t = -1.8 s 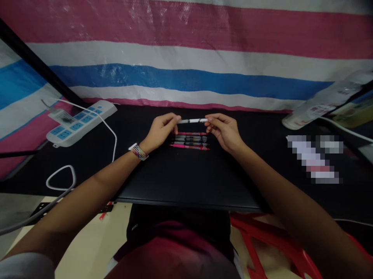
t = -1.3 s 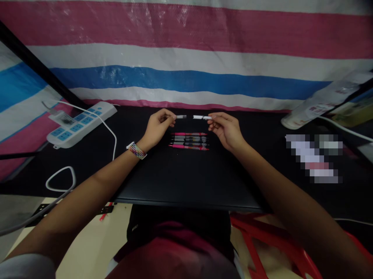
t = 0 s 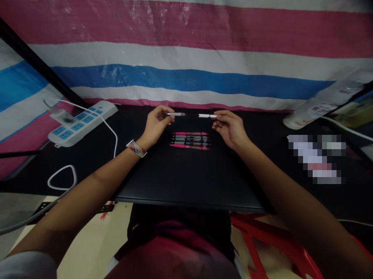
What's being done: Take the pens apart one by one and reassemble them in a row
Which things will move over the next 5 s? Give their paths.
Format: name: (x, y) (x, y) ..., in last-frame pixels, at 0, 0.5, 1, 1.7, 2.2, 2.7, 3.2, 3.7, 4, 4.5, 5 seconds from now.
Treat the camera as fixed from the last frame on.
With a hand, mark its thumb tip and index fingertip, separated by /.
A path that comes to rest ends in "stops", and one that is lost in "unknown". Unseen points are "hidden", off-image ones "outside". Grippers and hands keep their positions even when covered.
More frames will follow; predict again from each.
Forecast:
white pen with grey grip: (199, 115) (199, 116) (193, 120) (193, 121) (194, 120) (196, 121) (196, 118) stops
left hand: (174, 118)/(173, 112) (174, 118)/(172, 112) (182, 117)/(178, 128) (184, 119)/(183, 117) (186, 123)/(179, 105) (184, 121)/(184, 120) (183, 119)/(181, 115) stops
right hand: (216, 118)/(216, 114) (216, 116)/(215, 113) (206, 119)/(206, 117) (205, 120)/(205, 118) (205, 120)/(206, 118) (207, 121)/(206, 118) (215, 116)/(208, 112) (217, 114)/(210, 111) (217, 115)/(211, 111) (219, 112)/(210, 109) (215, 116)/(211, 111)

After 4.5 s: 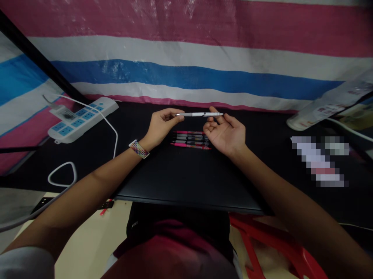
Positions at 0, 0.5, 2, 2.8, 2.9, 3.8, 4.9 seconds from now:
white pen with grey grip: (199, 115) (197, 115) (196, 116) (198, 115) (198, 115) (194, 126) (192, 131)
left hand: (186, 118)/(184, 113) (185, 119)/(183, 114) (185, 119)/(183, 115) (185, 119)/(183, 115) (186, 120)/(184, 115) (184, 126)/(185, 127) (182, 128)/(184, 130)
right hand: (222, 111)/(213, 108) (217, 115)/(214, 110) (217, 114)/(215, 110) (218, 110)/(213, 109) (218, 110)/(213, 109) (206, 126)/(201, 126) (187, 147)/(187, 151)

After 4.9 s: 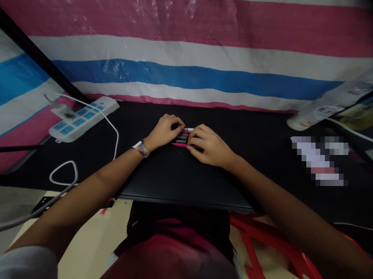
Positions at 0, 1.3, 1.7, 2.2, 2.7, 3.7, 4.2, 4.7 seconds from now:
pink pen with clear barrel: (189, 146) (195, 122) (195, 121) (195, 118) (194, 119) (195, 115) stops
left hand: (183, 127)/(185, 129) (190, 123)/(190, 122) (190, 123)/(189, 121) (188, 122)/(188, 118) (187, 119)/(186, 119) (180, 117)/(179, 114) stops
right hand: (188, 146)/(187, 151) (206, 120)/(206, 118) (211, 115)/(206, 117) (209, 120)/(207, 117) (209, 120)/(208, 117) (216, 118)/(215, 114) (219, 117)/(217, 112) (220, 117)/(218, 112)

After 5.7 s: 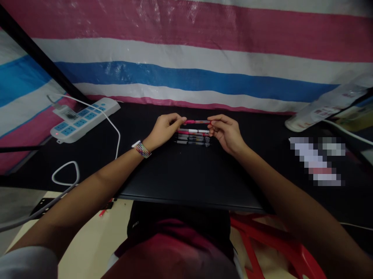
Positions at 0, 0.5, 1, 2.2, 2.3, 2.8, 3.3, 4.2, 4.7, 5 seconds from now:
left hand: (187, 118)/(183, 127) (188, 121)/(187, 115) (189, 123)/(188, 110) (189, 125)/(187, 124) (189, 124)/(187, 123) (188, 121)/(187, 116) (187, 120)/(187, 116) (190, 122)/(188, 120) (189, 121)/(188, 118) (188, 120)/(187, 117)
right hand: (210, 123)/(209, 120) (211, 124)/(209, 120) (210, 123)/(209, 120) (208, 124)/(208, 121) (210, 123)/(208, 119) (215, 121)/(209, 116) (218, 116)/(208, 112) (219, 118)/(212, 113) (219, 117)/(213, 112) (223, 114)/(212, 110)

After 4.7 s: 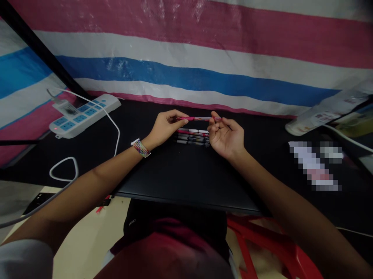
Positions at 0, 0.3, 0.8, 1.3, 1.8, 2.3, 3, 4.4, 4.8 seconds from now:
pink pen with clear barrel: (198, 119) (198, 116) (199, 118) (198, 118) (199, 119) (200, 118) (196, 123) (196, 128) (196, 128)
left hand: (190, 121)/(189, 118) (189, 119)/(188, 117) (190, 120)/(189, 118) (190, 120)/(189, 117) (190, 121)/(190, 118) (190, 122)/(189, 119) (183, 122)/(186, 120) (182, 121)/(184, 120) (185, 114)/(189, 116)
right hand: (220, 118)/(214, 113) (224, 115)/(214, 110) (221, 117)/(215, 112) (220, 118)/(215, 111) (220, 117)/(215, 113) (221, 117)/(215, 113) (209, 126)/(206, 124) (212, 122)/(207, 119) (207, 122)/(202, 114)

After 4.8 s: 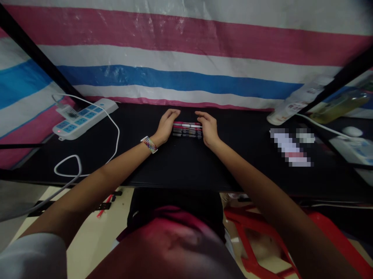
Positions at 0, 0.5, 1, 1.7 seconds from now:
left hand: (177, 112)/(181, 114) (180, 110)/(183, 114) (178, 111)/(183, 115) (167, 116)/(169, 109)
right hand: (197, 119)/(192, 111) (198, 117)/(192, 112) (196, 119)/(190, 116) (211, 116)/(205, 113)

